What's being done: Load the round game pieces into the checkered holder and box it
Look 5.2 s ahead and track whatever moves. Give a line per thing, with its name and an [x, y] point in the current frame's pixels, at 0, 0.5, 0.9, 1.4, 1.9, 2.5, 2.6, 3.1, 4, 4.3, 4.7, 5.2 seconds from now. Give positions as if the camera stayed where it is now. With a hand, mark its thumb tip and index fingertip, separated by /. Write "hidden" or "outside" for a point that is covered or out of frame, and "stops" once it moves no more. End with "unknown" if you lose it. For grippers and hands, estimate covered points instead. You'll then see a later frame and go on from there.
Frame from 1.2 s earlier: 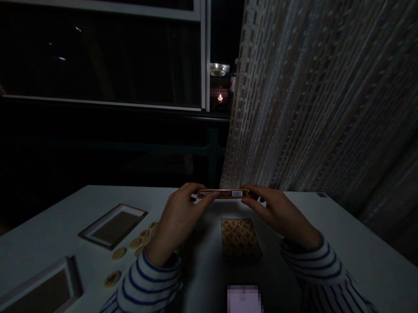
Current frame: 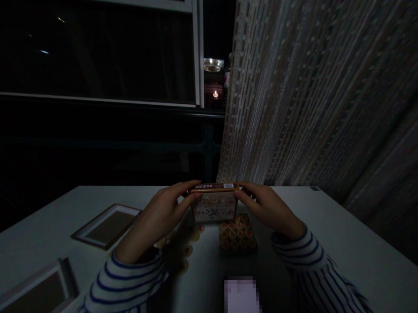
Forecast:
Chinese chess box lid: [215, 203] [216, 203] [216, 203] [220, 203] [220, 201] [219, 207] [217, 206] [213, 205] [222, 203] [224, 205] [225, 211] [221, 206]
left hand: [199, 195]/[201, 182] [197, 189]/[197, 180] [198, 188]/[196, 178] [200, 196]/[199, 186] [212, 198]/[211, 178] [212, 201]/[215, 185] [209, 198]/[211, 183] [199, 189]/[198, 179] [213, 201]/[215, 191] [218, 203]/[224, 196] [220, 204]/[223, 181] [210, 198]/[210, 178]
right hand: [237, 193]/[231, 188] [236, 194]/[229, 190] [236, 194]/[230, 190] [237, 194]/[231, 189] [233, 201]/[228, 192] [232, 203]/[229, 191] [234, 200]/[231, 189] [238, 191]/[233, 179] [235, 193]/[231, 182] [234, 195]/[225, 187] [232, 197]/[223, 187] [234, 198]/[226, 183]

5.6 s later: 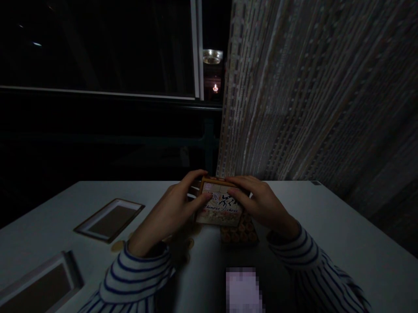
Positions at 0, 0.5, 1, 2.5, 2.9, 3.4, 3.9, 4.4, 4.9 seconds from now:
Chinese chess box lid: [219, 203] [218, 200] [219, 199] [227, 177] [230, 180] [236, 177] [238, 174] [235, 187] [235, 194]
left hand: [211, 193]/[208, 173] [208, 191]/[208, 175] [209, 192]/[206, 172] [218, 198]/[216, 176] [220, 195]/[217, 177] [227, 188]/[221, 174] [225, 174]/[222, 168] [222, 179]/[223, 176] [224, 185]/[223, 182]
right hand: [232, 191]/[223, 179] [235, 189]/[228, 177] [239, 185]/[232, 174] [246, 184]/[243, 168] [245, 197]/[241, 177] [251, 191]/[246, 173] [254, 178]/[250, 167] [248, 181]/[247, 177] [248, 187]/[247, 184]

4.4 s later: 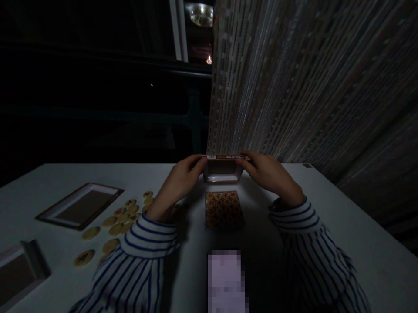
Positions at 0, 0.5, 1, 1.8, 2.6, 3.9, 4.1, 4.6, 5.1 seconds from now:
Chinese chess box lid: [223, 169] [224, 177] [223, 179] [222, 180] [224, 182] [225, 194] [225, 199] [225, 203] [224, 205]
left hand: [208, 159]/[210, 157] [211, 167]/[211, 163] [211, 171]/[211, 170] [209, 173]/[210, 174] [210, 177]/[212, 176] [213, 198]/[214, 194] [214, 203]/[214, 197] [212, 218]/[213, 205] [212, 225]/[213, 211]
right hand: [238, 162]/[238, 158] [238, 169]/[238, 166] [238, 172]/[237, 169] [237, 175]/[236, 174] [239, 180]/[239, 178] [243, 199]/[243, 192] [243, 203]/[243, 195] [244, 215]/[242, 201] [243, 222]/[243, 209]

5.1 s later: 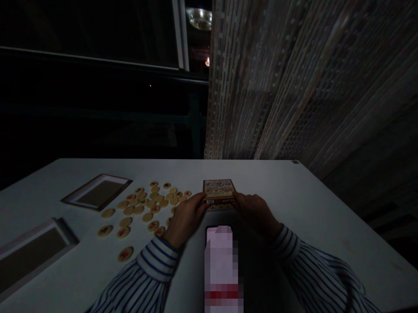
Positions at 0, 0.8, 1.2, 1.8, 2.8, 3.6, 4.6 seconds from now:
left hand: [208, 204]/[209, 195] [208, 210]/[211, 201] [209, 212]/[210, 202] [212, 211]/[215, 202] [219, 198]/[216, 197] [218, 195]/[214, 184] [217, 194]/[215, 182]
right hand: [234, 204]/[235, 195] [240, 211]/[234, 202] [239, 212]/[235, 203] [239, 212]/[232, 203] [234, 207]/[230, 198] [224, 196]/[221, 184] [224, 195]/[224, 182]

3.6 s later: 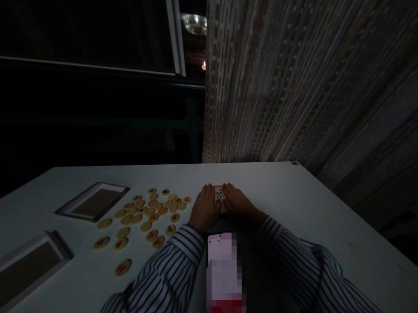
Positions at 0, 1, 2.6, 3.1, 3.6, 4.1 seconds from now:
right hand: [224, 200]/[221, 189] [225, 199]/[224, 186] [232, 203]/[231, 199] [233, 203]/[232, 199] [234, 203]/[232, 198] [238, 193]/[236, 193]

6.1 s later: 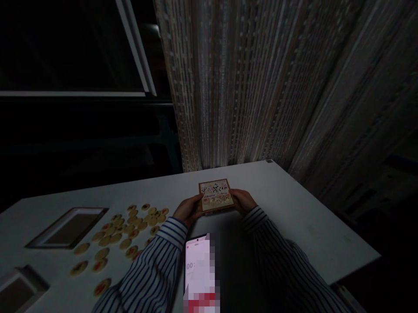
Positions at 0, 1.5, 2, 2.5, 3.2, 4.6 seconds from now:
Chinese chess box lid: [216, 196] [245, 181] stops
left hand: [204, 196]/[208, 196] [236, 180]/[236, 180] [237, 180]/[238, 180] [235, 176]/[233, 177] [238, 179]/[234, 179] [245, 185]/[240, 176]
right hand: [228, 191]/[226, 193] [255, 177]/[256, 178] [255, 177]/[255, 178] [256, 177]/[256, 177] [257, 177]/[256, 177] [251, 178]/[250, 171]

